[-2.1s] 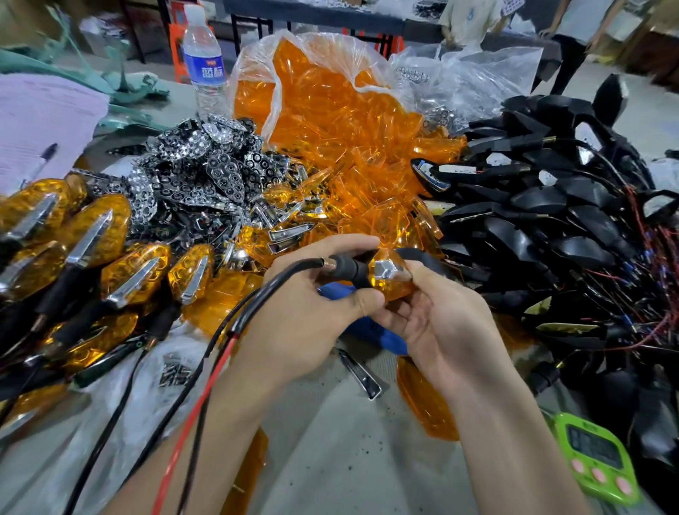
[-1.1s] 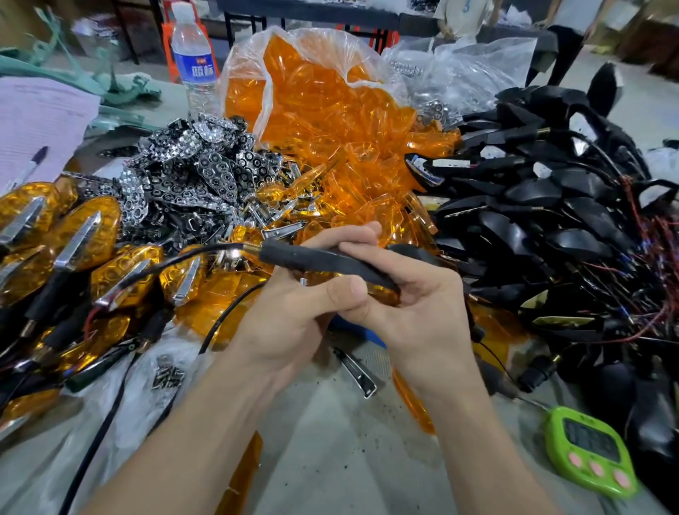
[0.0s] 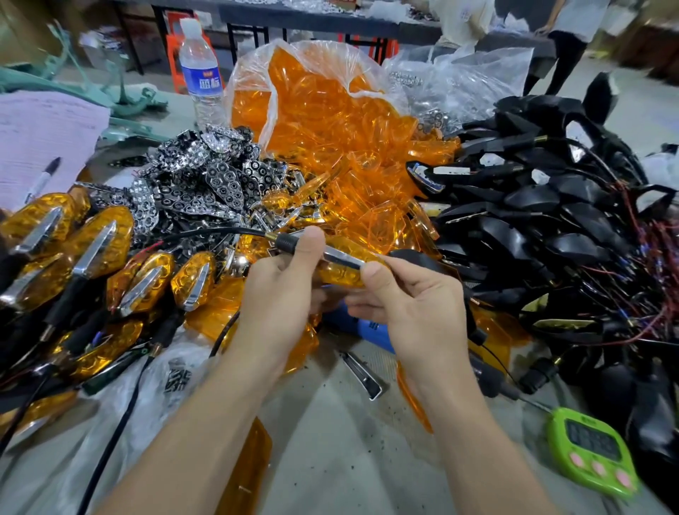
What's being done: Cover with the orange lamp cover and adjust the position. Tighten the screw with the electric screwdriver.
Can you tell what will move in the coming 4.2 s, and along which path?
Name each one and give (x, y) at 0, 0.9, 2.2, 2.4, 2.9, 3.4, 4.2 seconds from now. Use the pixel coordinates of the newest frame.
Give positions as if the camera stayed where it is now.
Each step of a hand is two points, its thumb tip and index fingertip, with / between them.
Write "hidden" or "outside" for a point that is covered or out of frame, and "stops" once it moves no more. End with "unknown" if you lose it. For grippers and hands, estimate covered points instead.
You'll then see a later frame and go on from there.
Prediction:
assembled turn signal light: (337, 260) (125, 216) (274, 265) (296, 268) (309, 270) (231, 235) (162, 209)
blue electric screwdriver: (377, 333) (377, 333) (377, 333) (377, 333) (377, 333) (363, 319) (431, 170)
left hand: (322, 225)/(342, 275) (142, 192)/(144, 219) (288, 321)/(288, 281) (307, 323)/(310, 281) (329, 321)/(319, 308) (261, 258)/(262, 244) (199, 236)/(186, 228)
right hand: (364, 263)/(362, 256) (177, 337)/(156, 358) (313, 265)/(308, 257) (330, 262)/(323, 259) (321, 251)/(332, 257) (381, 335)/(364, 292) (422, 220)/(430, 160)

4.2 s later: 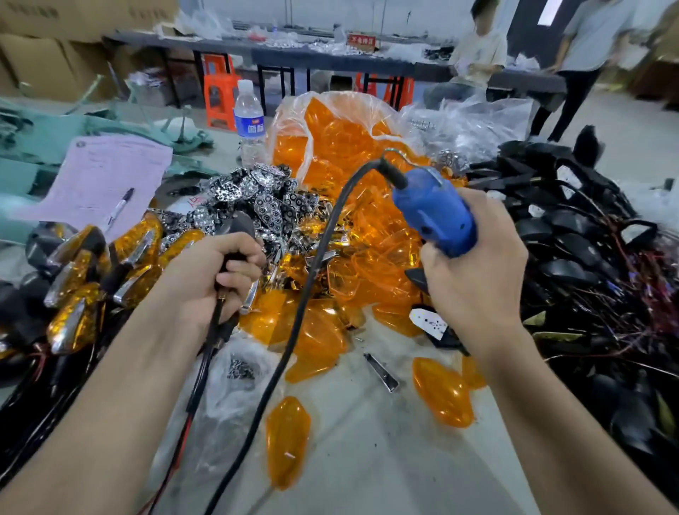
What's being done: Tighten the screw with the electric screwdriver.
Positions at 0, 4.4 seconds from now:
assembled turn signal light: (238, 234) (294, 271)
blue electric screwdriver: (437, 212) (452, 262)
left hand: (262, 254)/(252, 248) (329, 298)/(320, 276)
right hand: (433, 245)/(439, 202) (436, 241)/(444, 238)

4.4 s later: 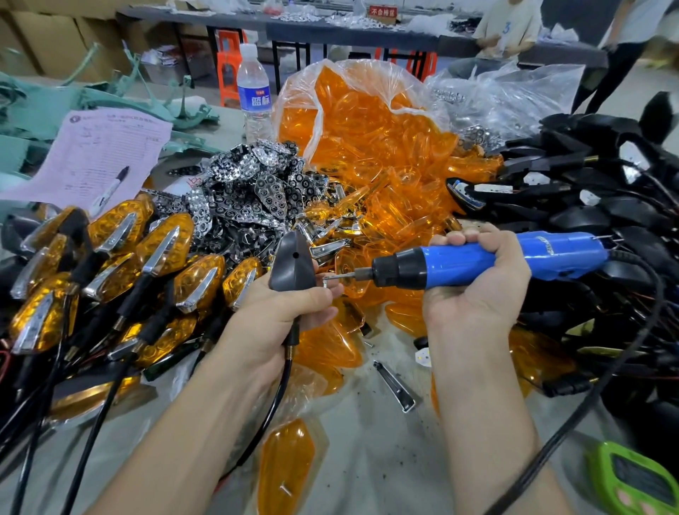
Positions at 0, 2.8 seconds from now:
assembled turn signal light: (293, 265) (303, 283)
left hand: (334, 298)/(324, 272) (327, 306)/(316, 310)
right hand: (467, 232)/(477, 229) (479, 239)/(485, 236)

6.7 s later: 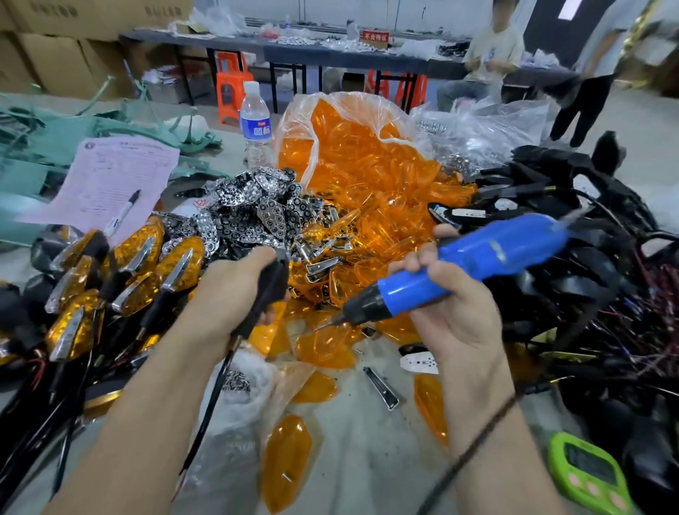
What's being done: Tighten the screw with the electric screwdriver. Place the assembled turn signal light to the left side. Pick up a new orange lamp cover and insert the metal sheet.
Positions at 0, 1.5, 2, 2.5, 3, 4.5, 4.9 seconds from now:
assembled turn signal light: (271, 281) (151, 238) stops
blue electric screwdriver: (451, 268) (361, 321) (386, 362) stops
orange lamp cover: hidden hidden (306, 317) (330, 320) (270, 291) (356, 289) (361, 285)
chrome metal strip: hidden hidden hidden hidden hidden (367, 298) (380, 288)
left hand: (271, 250)/(276, 281) (232, 277)/(218, 231) (304, 325)/(318, 291) (328, 329)/(342, 319) (273, 277)/(295, 279) (349, 272)/(370, 265) (362, 282)/(367, 259)
right hand: (411, 272)/(425, 240) (331, 343)/(312, 325) (337, 317)/(328, 320) (335, 329)/(340, 337) (361, 235)/(343, 233) (363, 316)/(380, 293) (374, 302)/(390, 283)

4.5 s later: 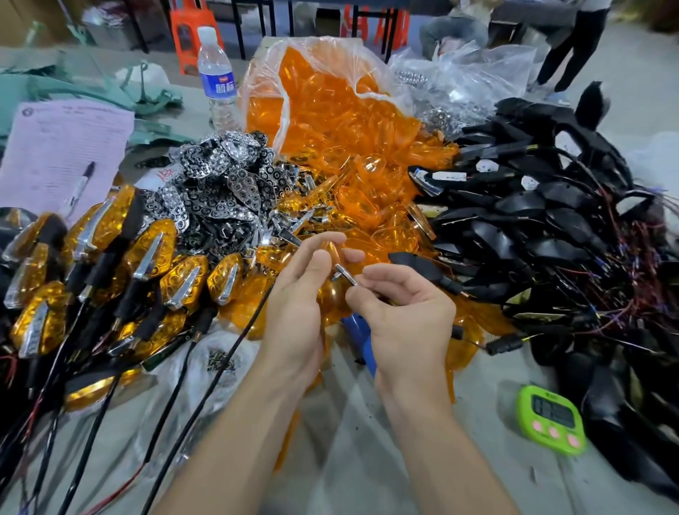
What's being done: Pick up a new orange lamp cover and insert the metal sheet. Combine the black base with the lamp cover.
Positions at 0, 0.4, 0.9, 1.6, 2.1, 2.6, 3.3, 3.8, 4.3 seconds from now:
blue electric screwdriver: (362, 340) (362, 340) (362, 340) (362, 340) (362, 340) (362, 340) (373, 334) (393, 361) (393, 361)
orange lamp cover: (333, 271) (338, 269) (331, 275) (330, 266) (326, 269) (324, 284) (346, 376) stops
chrome metal strip: (347, 275) (359, 265) (355, 280) (354, 281) (337, 275) (328, 295) (338, 344) (346, 378) (346, 378)
orange lamp cover: (286, 441) (286, 441) (286, 441) (286, 441) (286, 441) (286, 441) (279, 431) (317, 318) hidden
orange lamp cover: hidden hidden hidden hidden hidden hidden hidden (430, 376) (455, 374)
left hand: (327, 250)/(348, 241) (340, 262)/(344, 237) (332, 275)/(336, 246) (338, 265)/(339, 239) (314, 264)/(309, 233) (314, 285)/(318, 256) (288, 446)/(334, 361) (310, 327)/(325, 295) (355, 290)/(375, 274)
right hand: (343, 293)/(359, 271) (354, 279)/(369, 260) (345, 292)/(346, 257) (344, 288)/(344, 258) (354, 277)/(336, 269) (336, 303)/(329, 298) (368, 413)/(375, 404) (438, 334)/(433, 293) (423, 289)/(419, 256)

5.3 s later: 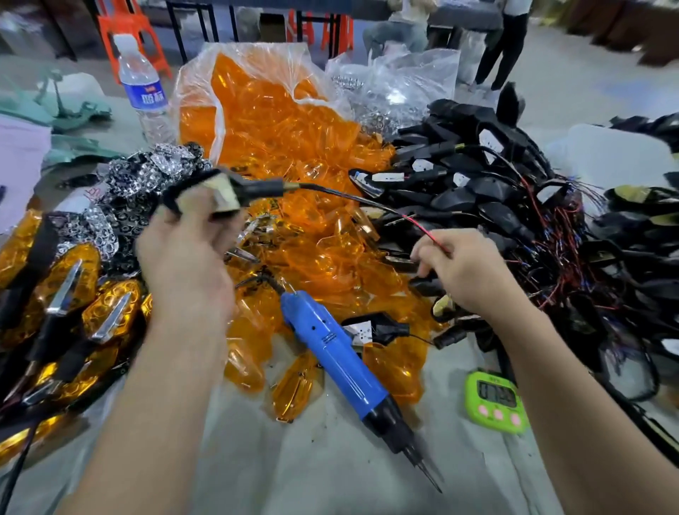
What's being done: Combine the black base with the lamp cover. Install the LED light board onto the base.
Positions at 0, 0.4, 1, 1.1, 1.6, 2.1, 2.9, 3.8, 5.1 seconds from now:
black lamp base with LED board and wire: (207, 195) (235, 252) (257, 274) (261, 274) (272, 278) (280, 277) (234, 270) (186, 279) (272, 292)
chrome perforated reflector: hidden hidden hidden hidden hidden hidden hidden (149, 197) (278, 300)
left hand: (212, 194)/(208, 188) (236, 246)/(239, 240) (229, 233)/(274, 262) (230, 235)/(276, 260) (233, 238)/(276, 260) (260, 241)/(300, 257) (238, 259)/(259, 253) (176, 266)/(190, 259) (274, 268)/(294, 268)
right hand: (420, 245)/(410, 259) (361, 296)/(352, 299) (266, 277)/(261, 282) (268, 277)/(268, 278) (297, 268)/(276, 264) (296, 264)/(292, 257) (241, 266)/(223, 261) (171, 199)/(163, 201) (271, 280)/(279, 282)

